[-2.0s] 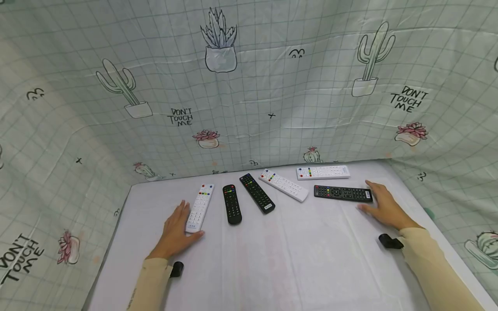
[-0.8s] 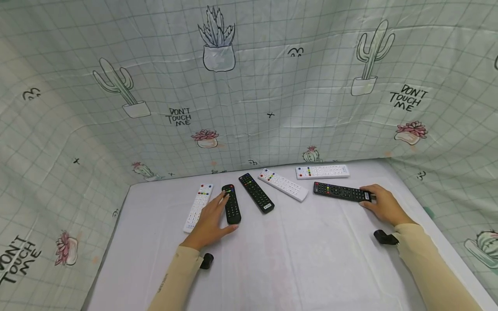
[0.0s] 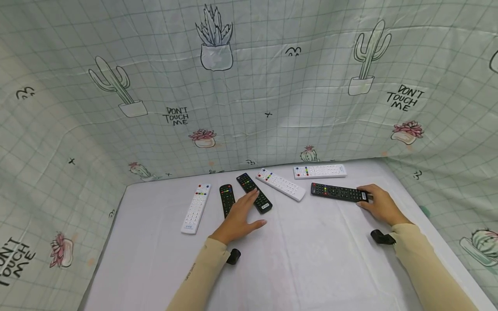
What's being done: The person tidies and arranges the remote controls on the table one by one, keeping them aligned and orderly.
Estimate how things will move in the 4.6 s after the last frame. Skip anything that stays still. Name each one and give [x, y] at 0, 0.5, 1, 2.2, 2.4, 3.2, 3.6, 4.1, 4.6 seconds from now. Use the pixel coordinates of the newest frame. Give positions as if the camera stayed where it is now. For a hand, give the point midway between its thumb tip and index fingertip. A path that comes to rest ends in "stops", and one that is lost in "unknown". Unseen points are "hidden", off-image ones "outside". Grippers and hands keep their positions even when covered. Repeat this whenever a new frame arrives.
long black remote control: [339, 193] [339, 194] [338, 196] [336, 208] [334, 211] [326, 222] [320, 226] [308, 233] [290, 239]
left hand: [264, 205] [278, 205] [288, 208] [305, 211] [304, 211] [303, 220] [298, 225] [285, 232] [267, 235]

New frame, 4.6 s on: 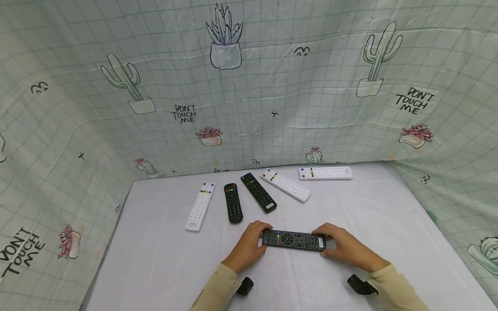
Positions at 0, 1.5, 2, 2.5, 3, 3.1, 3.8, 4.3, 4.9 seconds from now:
long black remote control: [294, 240] [250, 258] [242, 263] [233, 267] [227, 268] [225, 270] [221, 270] [221, 270] [228, 280]
left hand: [270, 235] [237, 237] [233, 237] [228, 237] [223, 237] [222, 238] [220, 240] [219, 240] [230, 228]
right hand: [316, 242] [275, 266] [259, 277] [246, 283] [236, 283] [234, 284] [224, 286] [226, 287] [264, 260]

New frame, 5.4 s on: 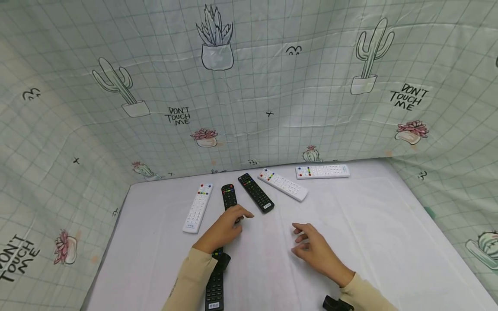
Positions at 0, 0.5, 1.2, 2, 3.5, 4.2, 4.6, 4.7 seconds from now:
white remote control: [322, 172] [322, 172] [322, 172] [323, 171] [328, 176] [337, 182] [344, 187] [344, 188]
left hand: [248, 220] [265, 211] [281, 201] [293, 194] [299, 181] [315, 185] [320, 189] [321, 190]
right hand: [293, 235] [322, 211] [342, 184] [345, 172] [348, 178] [359, 183] [366, 188] [367, 189]

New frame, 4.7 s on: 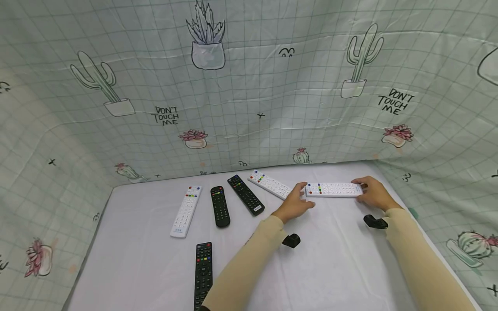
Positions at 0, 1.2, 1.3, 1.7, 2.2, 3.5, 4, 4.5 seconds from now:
white remote control: [334, 190] [337, 205] [336, 206] [333, 213] [322, 218] [284, 230] [268, 239] [255, 252]
left hand: [312, 192] [315, 207] [314, 208] [308, 213] [296, 217] [258, 231] [242, 239] [231, 244]
right hand: [355, 191] [358, 205] [358, 206] [354, 212] [342, 217] [307, 228] [293, 239] [282, 254]

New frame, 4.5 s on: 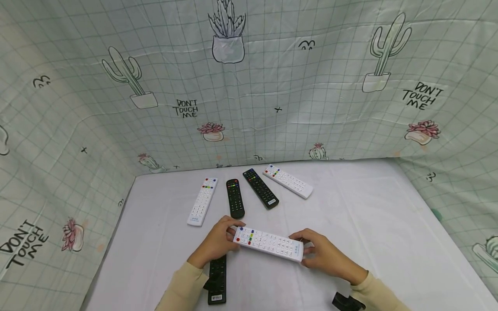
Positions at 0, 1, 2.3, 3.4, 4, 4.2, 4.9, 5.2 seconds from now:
white remote control: [268, 244] [257, 258] [244, 265] [242, 267] stops
left hand: [245, 236] [239, 232] [240, 233] [241, 232] [245, 225] [250, 219] [263, 200] [267, 195]
right hand: [295, 248] [277, 270] [254, 279] [253, 283] [261, 268] [273, 250] [302, 208] [309, 198]

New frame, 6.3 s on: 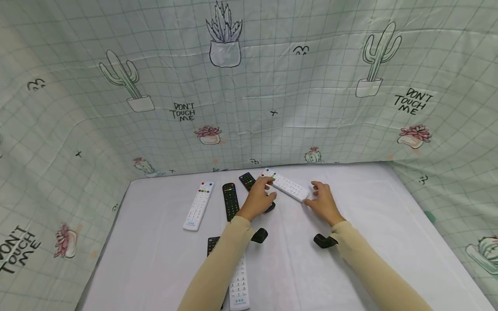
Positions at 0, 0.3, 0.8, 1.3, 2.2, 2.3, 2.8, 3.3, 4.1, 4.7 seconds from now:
white remote control: [285, 185] [285, 185] [286, 185] [286, 185] [288, 186] [289, 186] [292, 190] [293, 198] [291, 212] [289, 221]
left hand: [277, 185] [275, 182] [273, 176] [273, 175] [272, 177] [271, 177] [270, 180] [268, 189] [263, 203] [261, 209]
right hand: [309, 191] [307, 191] [306, 192] [306, 192] [307, 194] [309, 195] [316, 199] [318, 206] [317, 218] [313, 229]

